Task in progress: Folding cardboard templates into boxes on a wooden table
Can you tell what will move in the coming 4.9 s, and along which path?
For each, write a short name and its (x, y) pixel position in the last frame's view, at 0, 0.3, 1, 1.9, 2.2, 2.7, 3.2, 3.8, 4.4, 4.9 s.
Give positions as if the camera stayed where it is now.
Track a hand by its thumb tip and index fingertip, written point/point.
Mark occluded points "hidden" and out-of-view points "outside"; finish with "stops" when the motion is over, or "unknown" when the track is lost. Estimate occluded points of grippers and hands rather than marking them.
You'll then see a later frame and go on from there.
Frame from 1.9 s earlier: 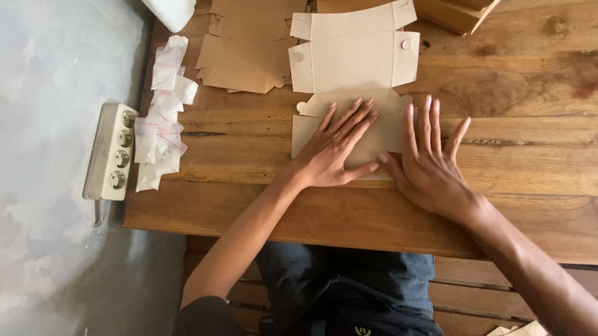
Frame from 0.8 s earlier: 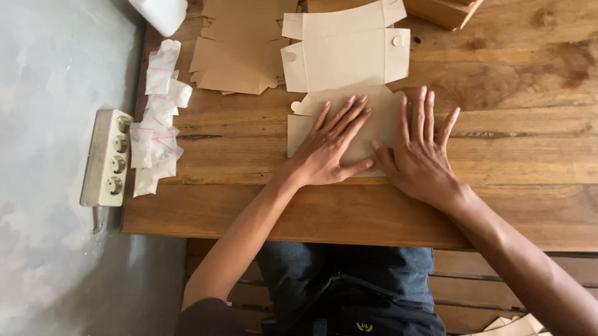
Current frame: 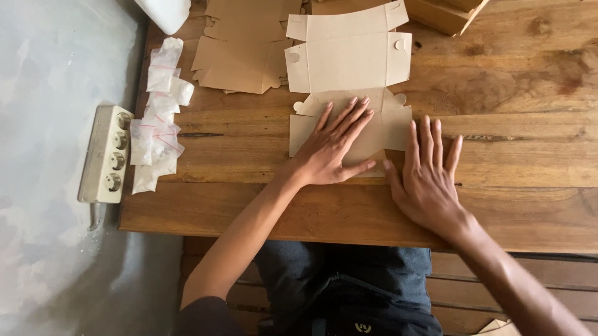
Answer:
left hand: (376, 167)/(372, 114) (375, 168)/(373, 113) (375, 170)/(370, 116) (301, 131)/(291, 134) (297, 139)/(285, 152) (291, 172)/(289, 160) (309, 158)/(312, 160) (320, 169)/(298, 105) (318, 152)/(271, 130) (321, 152)/(278, 128)
right hand: (382, 161)/(412, 122) (378, 125)/(406, 87) (384, 179)/(411, 136) (358, 137)/(352, 101) (357, 135)/(357, 98) (360, 133)/(359, 97) (351, 135)/(356, 99) (330, 156)/(355, 100) stops

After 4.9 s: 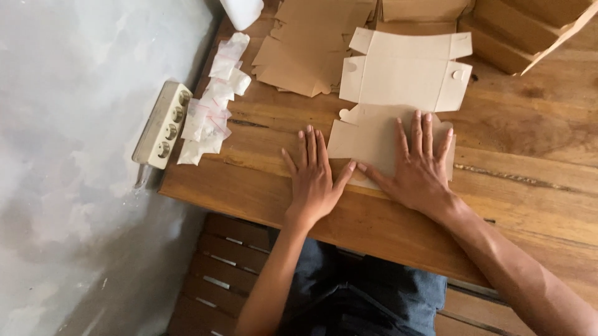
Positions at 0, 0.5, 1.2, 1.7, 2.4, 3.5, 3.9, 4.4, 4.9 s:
left hand: (355, 164)/(318, 133) (347, 180)/(309, 150) (355, 161)/(324, 132) (343, 180)/(318, 154) (356, 157)/(328, 130) (358, 153)/(329, 124) (351, 172)/(325, 144) (347, 178)/(321, 150) (358, 155)/(332, 126)

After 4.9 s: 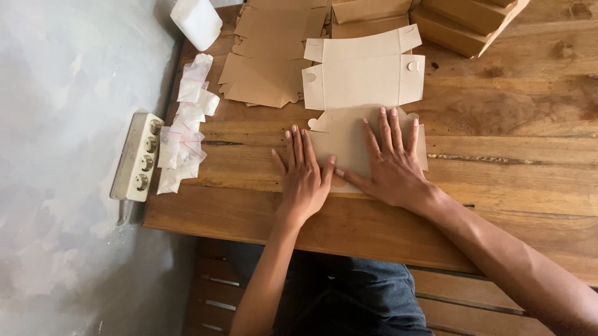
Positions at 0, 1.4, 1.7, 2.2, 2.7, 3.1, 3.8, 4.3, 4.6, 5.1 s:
pale die-cut cardboard box template: (363, 111) (362, 113) (358, 124) (363, 125) (364, 118) (360, 116) (364, 115) (365, 117) (367, 123) (368, 132)
left hand: (334, 158)/(304, 132) (315, 174)/(313, 145) (324, 191)/(338, 165) (316, 194)/(334, 185) (332, 178)/(315, 177) (351, 176)/(332, 168) (411, 213)/(377, 157) (411, 214)/(391, 166) (408, 224)/(390, 177) (404, 229)/(387, 180)
right hand: (339, 176)/(364, 124) (341, 176)/(362, 126) (376, 173)/(367, 159) (417, 185)/(407, 185) (409, 170)/(417, 169) (395, 168)/(416, 162) (404, 159)/(408, 164) (403, 166)/(412, 117) (407, 169)/(424, 73) (393, 181)/(376, 88)

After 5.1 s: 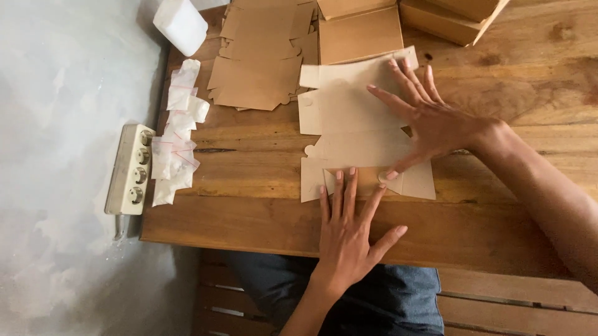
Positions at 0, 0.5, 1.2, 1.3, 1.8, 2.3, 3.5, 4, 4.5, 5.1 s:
right hand: (390, 178)/(367, 83) (395, 187)/(373, 87) (398, 174)/(389, 70) (398, 177)/(387, 72) (387, 206)/(359, 106) (385, 162)/(394, 114) (398, 159)/(431, 120) (399, 185)/(432, 143) (393, 146)/(438, 100) (395, 192)/(439, 144)

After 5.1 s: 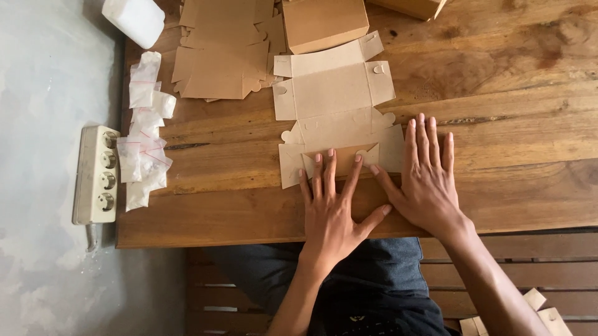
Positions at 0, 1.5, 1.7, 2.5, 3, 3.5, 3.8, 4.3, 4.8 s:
left hand: (389, 209)/(358, 154) (391, 209)/(360, 154) (388, 209)/(349, 152) (307, 175)/(274, 150) (308, 135)/(268, 113) (317, 176)/(274, 152) (315, 197)/(274, 171) (308, 143)/(262, 121) (310, 169)/(266, 148)
right hand: (374, 170)/(412, 119) (378, 164)/(412, 115) (371, 147)/(406, 94) (317, 162)/(321, 117) stops

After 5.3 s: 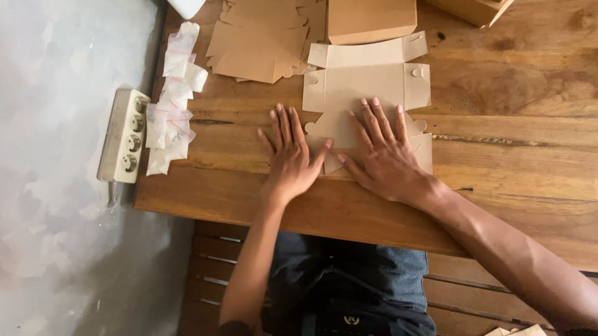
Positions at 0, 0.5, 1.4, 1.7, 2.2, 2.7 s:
left hand: (332, 143)/(292, 111) (329, 157)/(297, 121) (336, 152)/(298, 115) (334, 144)/(294, 114) (332, 171)/(296, 142) (332, 143)/(297, 115)

